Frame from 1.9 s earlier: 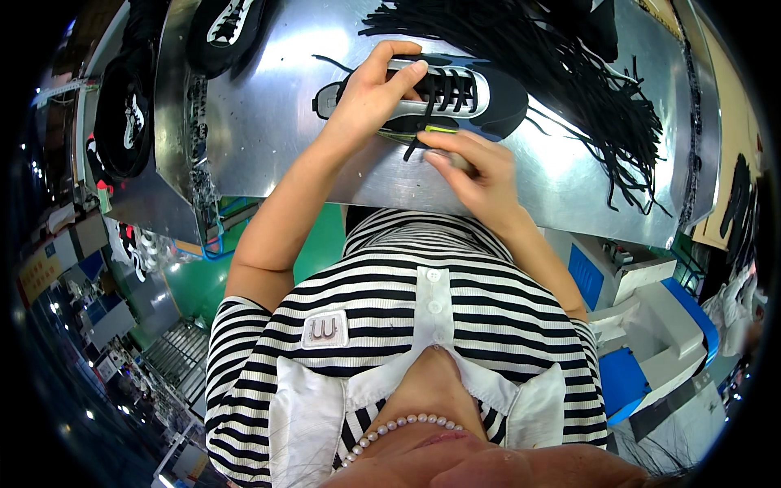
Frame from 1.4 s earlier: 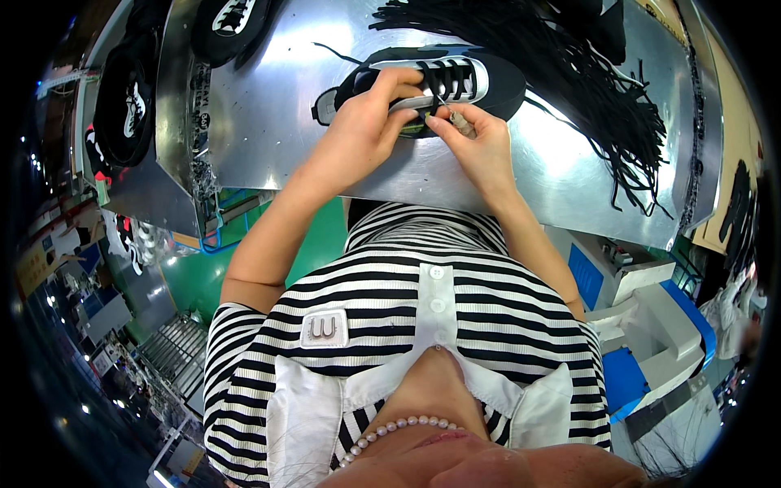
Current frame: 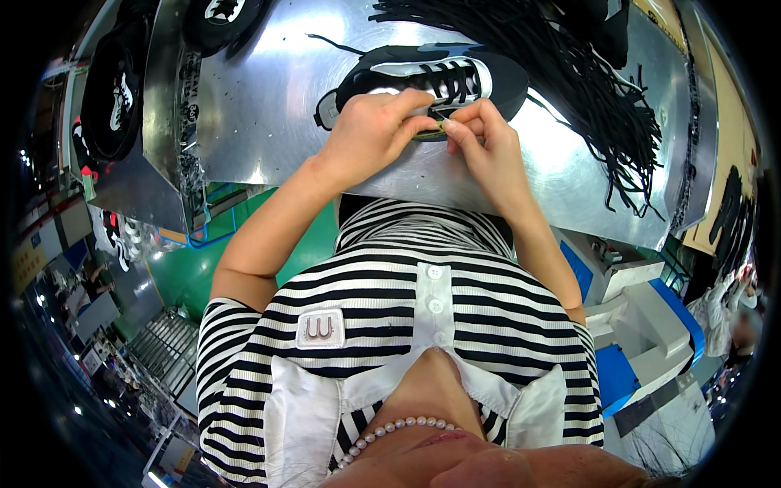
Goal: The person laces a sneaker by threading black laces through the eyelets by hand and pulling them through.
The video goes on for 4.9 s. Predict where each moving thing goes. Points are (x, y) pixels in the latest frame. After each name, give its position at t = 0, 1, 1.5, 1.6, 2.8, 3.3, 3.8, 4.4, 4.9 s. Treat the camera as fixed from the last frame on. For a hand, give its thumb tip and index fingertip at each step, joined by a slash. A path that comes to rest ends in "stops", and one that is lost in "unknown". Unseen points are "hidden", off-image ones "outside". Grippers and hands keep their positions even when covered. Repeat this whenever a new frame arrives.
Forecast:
black and blue sneaker upper: (425, 90) (433, 115) (435, 115) (434, 116) (442, 102) (442, 108) (445, 111) (444, 107) (440, 117)
small lacing awl: (456, 124) (503, 85) (476, 93) (475, 91) (470, 135) (482, 152) (535, 106) (518, 113) (512, 110)
black shoelace: (449, 85) (461, 113) (453, 120) (454, 121) (460, 109) (463, 116) (466, 119) (462, 111) (460, 122)
left hand: (431, 126)/(429, 100) (424, 119)/(400, 119) (437, 82)/(425, 106) (436, 85)/(423, 109) (454, 80)/(430, 108) (456, 85)/(429, 114) (451, 100)/(445, 106) (424, 72)/(431, 80) (451, 109)/(451, 96)
right hand: (446, 123)/(454, 125) (482, 81)/(488, 74) (455, 94)/(457, 87) (454, 97)/(458, 90) (468, 143)/(467, 128) (474, 160)/(476, 140) (511, 102)/(501, 97) (497, 108)/(489, 107) (489, 107)/(483, 105)

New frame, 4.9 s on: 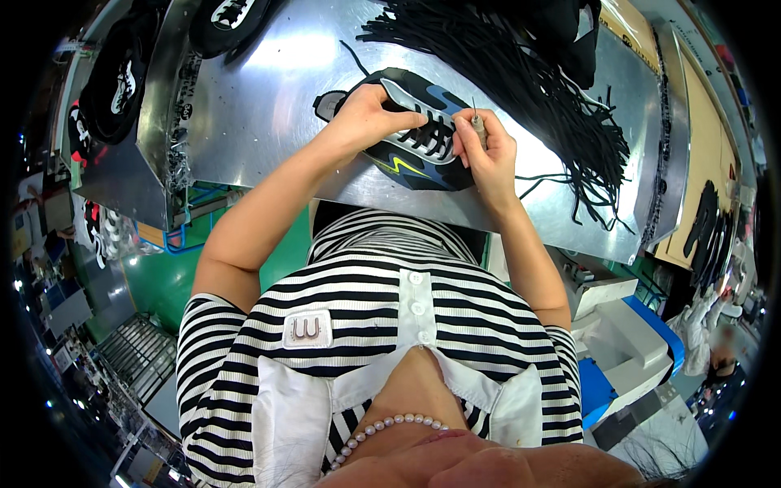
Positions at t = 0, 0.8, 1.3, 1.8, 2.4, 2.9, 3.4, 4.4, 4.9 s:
black and blue sneaker upper: (409, 128) (410, 114) (366, 42) (216, 9) outside (225, 12) outside stops
black and blue sneaker upper: hidden hidden outside outside outside outside outside (367, 107) (357, 90)
small lacing awl: (478, 126) (501, 119) (563, 120) (372, 81) (384, 80) (489, 109) (474, 119) (444, 141) (419, 104)
black shoelace: (427, 133) (438, 117) (425, 23) hidden hidden (229, 8) outside stops
black shoelace: hidden hidden hidden (322, 39) (322, 39) (322, 39) (347, 48) (425, 163) (400, 135)
black shoelace: (356, 59) (356, 59) (319, 60) (288, 64) (375, 97) (478, 132) (540, 176) stops
left hand: (421, 124)/(423, 113) (331, 152)/(310, 114) (438, 62)/(428, 18) outside outside outside outside (337, 97)/(326, 77) (360, 56)/(390, 80)
right hand: (457, 123)/(451, 122) (484, 111)/(474, 106) (564, 109)/(551, 101) (358, 87)/(361, 68) (385, 98)/(371, 92) (479, 114)/(474, 88) (306, 111)/(298, 101) (423, 143)/(422, 143) (395, 98)/(394, 101)

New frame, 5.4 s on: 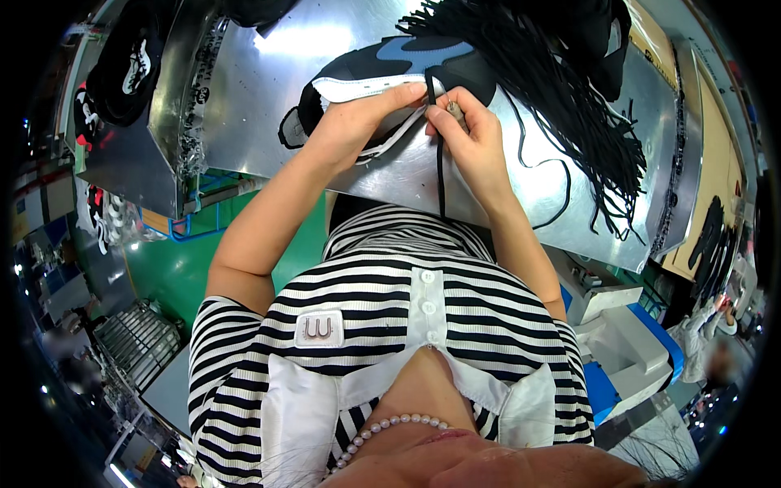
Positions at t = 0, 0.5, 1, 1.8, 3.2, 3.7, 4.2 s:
black and blue sneaker upper: (390, 91) (396, 84) (388, 95) (402, 88) (408, 105) (421, 104) (420, 102)
small lacing awl: (454, 112) (449, 106) (450, 103) (505, 81) (463, 86) (449, 137) (449, 134)
black shoelace: (439, 140) (429, 142) (447, 142) (440, 150) (430, 117) stops
left hand: (414, 88)/(425, 93) (416, 89)/(418, 83) (424, 115)/(425, 105) (386, 128)/(388, 112) (419, 115)/(401, 109) stops
right hand: (430, 110)/(432, 118) (441, 113)/(452, 93) (439, 108)/(457, 91) (463, 77)/(484, 63) (430, 81)/(436, 73) (436, 135)/(445, 129) (434, 132)/(443, 128)

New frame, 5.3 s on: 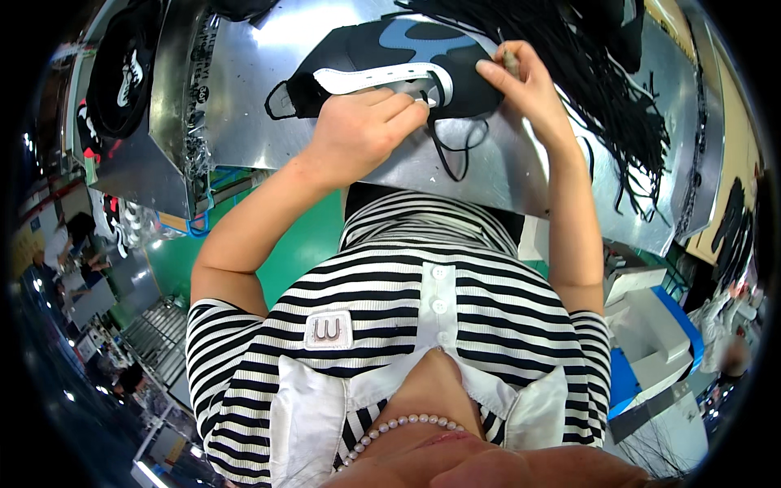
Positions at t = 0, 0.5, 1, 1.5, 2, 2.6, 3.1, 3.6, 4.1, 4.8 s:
black and blue sneaker upper: (397, 76) (394, 85) (400, 89) (421, 81) (450, 82) (432, 97) (432, 86) (436, 90) (434, 91) (453, 103)
small lacing awl: (509, 60) (509, 79) (513, 82) (543, 96) (557, 98) (509, 82) (492, 93) (500, 103) (489, 113) (490, 88)
black shoelace: (449, 146) (434, 143) (438, 132) (359, 59) (472, 109) (476, 118) (480, 132) (477, 132) (473, 141) (491, 214)
left hand: (405, 121)/(417, 113) (408, 104)/(403, 101) (402, 87)/(403, 85) (249, 42)/(246, 38) (427, 87)/(424, 88) (444, 63)/(436, 99) (464, 79)/(455, 92) (459, 91)/(452, 90) (452, 98)/(447, 122) (459, 119)/(450, 142)
right hand: (474, 71)/(493, 60) (474, 95)/(494, 51) (483, 90)/(493, 66) (520, 99)/(525, 78) (535, 85)/(551, 76) (479, 78)/(481, 64) (469, 95)/(484, 74) (485, 99)/(489, 94) (481, 106)/(490, 99) (468, 111)/(480, 105)

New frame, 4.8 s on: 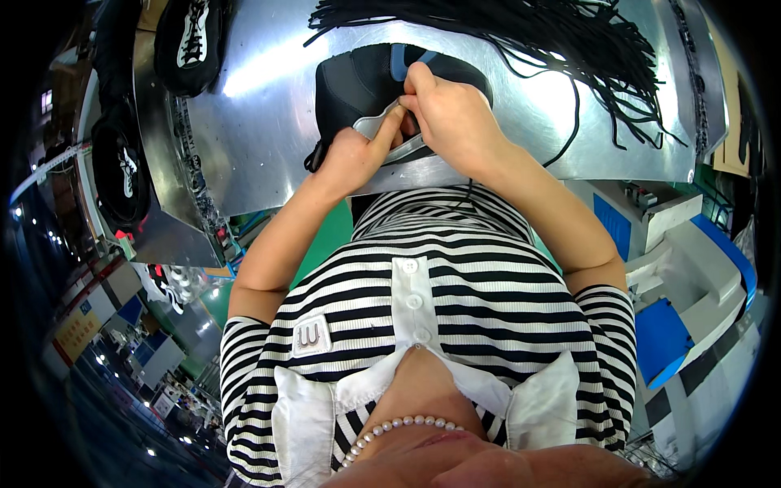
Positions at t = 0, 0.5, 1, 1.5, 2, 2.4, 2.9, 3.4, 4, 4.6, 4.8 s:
black and blue sneaker upper: (390, 98) (376, 97) (378, 82) (369, 86) (379, 81) (384, 80) (381, 99) (385, 102) (369, 111) (374, 109) (384, 103)
small lacing awl: (420, 68) (415, 51) (431, 28) (434, 32) (430, 108) (422, 101) (396, 91) (449, 20) (398, 64) (415, 95) (426, 83)
black shoelace: (466, 193) (438, 117) (416, 78) (428, 103) (415, 101) (416, 84) (444, 154) (413, 97) (411, 117) stops
left hand: (400, 111)/(406, 134) (399, 88)/(392, 73) (255, 105)/(273, 101) (386, 109)/(378, 99) (386, 101)/(374, 85) (408, 113)/(400, 100) (389, 130)/(386, 123) (396, 136)/(390, 125) (384, 102)/(361, 68) (385, 105)/(365, 67) (389, 115)/(386, 72)
right hand: (404, 101)/(414, 89) (410, 57)/(411, 47) (429, 34)/(429, 28) (432, 41)/(426, 27) (421, 113)/(423, 102) (415, 103)/(421, 94) (398, 97)/(393, 91) (409, 37)/(406, 22) (380, 81)/(378, 75) (406, 100)/(412, 89) (399, 99)/(402, 80)

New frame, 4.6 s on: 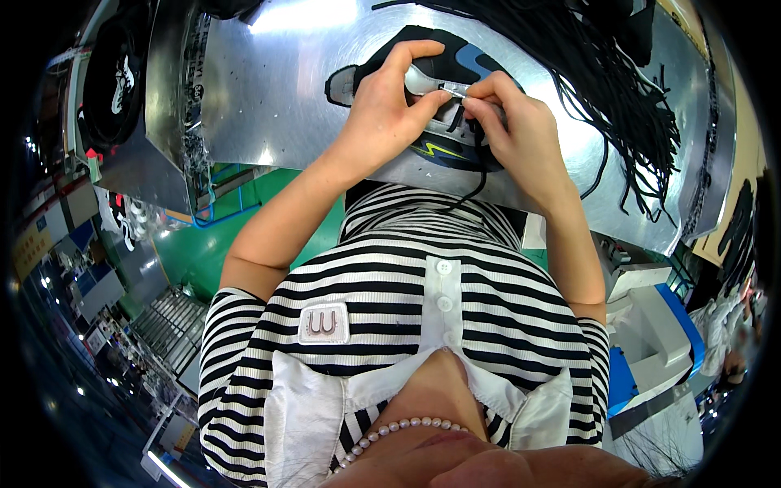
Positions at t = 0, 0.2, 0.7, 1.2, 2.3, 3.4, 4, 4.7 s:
black and blue sneaker upper: (430, 100) (443, 99) (442, 77) (447, 67) (459, 36) (425, 81) stops
small lacing awl: (478, 104) (492, 97) (517, 84) (541, 87) (496, 130) (521, 81) (497, 129) (509, 115)
black shoelace: (471, 127) (466, 128) (479, 94) (491, 82) (485, 60) (472, 81) (476, 80) (462, 110)
left hand: (443, 101)/(438, 56) (443, 113)/(458, 70) (434, 72)/(432, 25) (446, 113)/(453, 73) (448, 73)/(460, 52) (454, 108)/(441, 88) (454, 107)/(439, 91) (446, 123)/(440, 114)
right hand: (468, 105)/(477, 97) (458, 100)/(469, 84) (502, 80)/(510, 71) (511, 82)/(524, 78) (460, 134)/(464, 130) (490, 68)/(495, 62) (486, 122)/(493, 121) (496, 118)/(502, 95)

